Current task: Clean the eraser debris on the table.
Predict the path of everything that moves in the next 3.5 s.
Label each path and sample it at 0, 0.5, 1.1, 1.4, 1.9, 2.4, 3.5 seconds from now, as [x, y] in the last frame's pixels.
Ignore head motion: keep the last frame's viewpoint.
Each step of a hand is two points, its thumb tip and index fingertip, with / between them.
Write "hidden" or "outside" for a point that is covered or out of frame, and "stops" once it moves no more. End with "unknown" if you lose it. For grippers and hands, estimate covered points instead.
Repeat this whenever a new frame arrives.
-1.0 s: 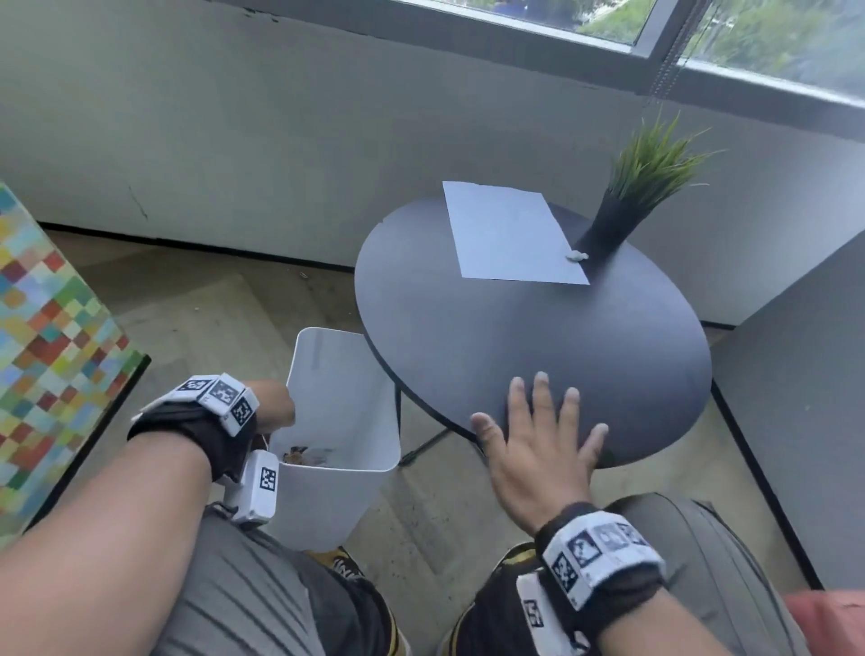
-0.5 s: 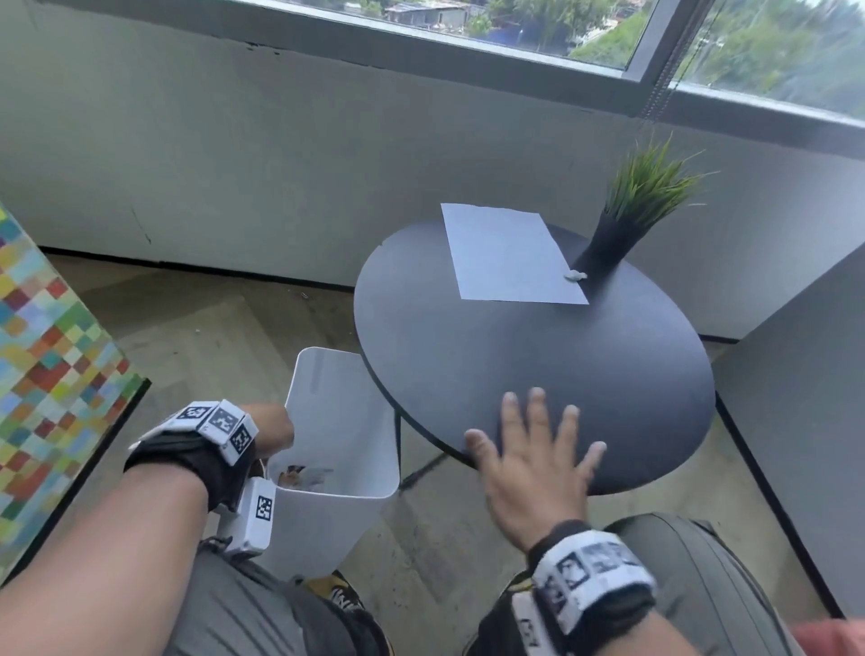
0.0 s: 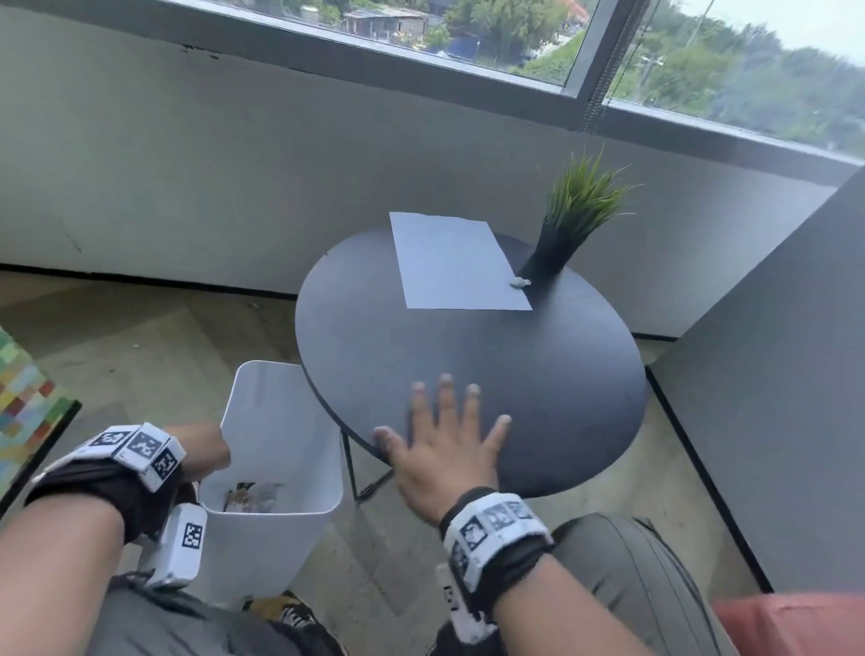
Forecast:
left hand: [219, 461]/[218, 463] [227, 446]/[224, 456] [222, 455]/[218, 458] [227, 445]/[223, 445] [226, 442]/[223, 443] [226, 449]/[223, 453] [219, 454]/[214, 456]
right hand: [381, 428]/[416, 388] [482, 403]/[522, 385] [363, 436]/[378, 379] [391, 387]/[429, 341] [337, 453]/[323, 386] [303, 506]/[303, 407] [290, 430]/[322, 366]

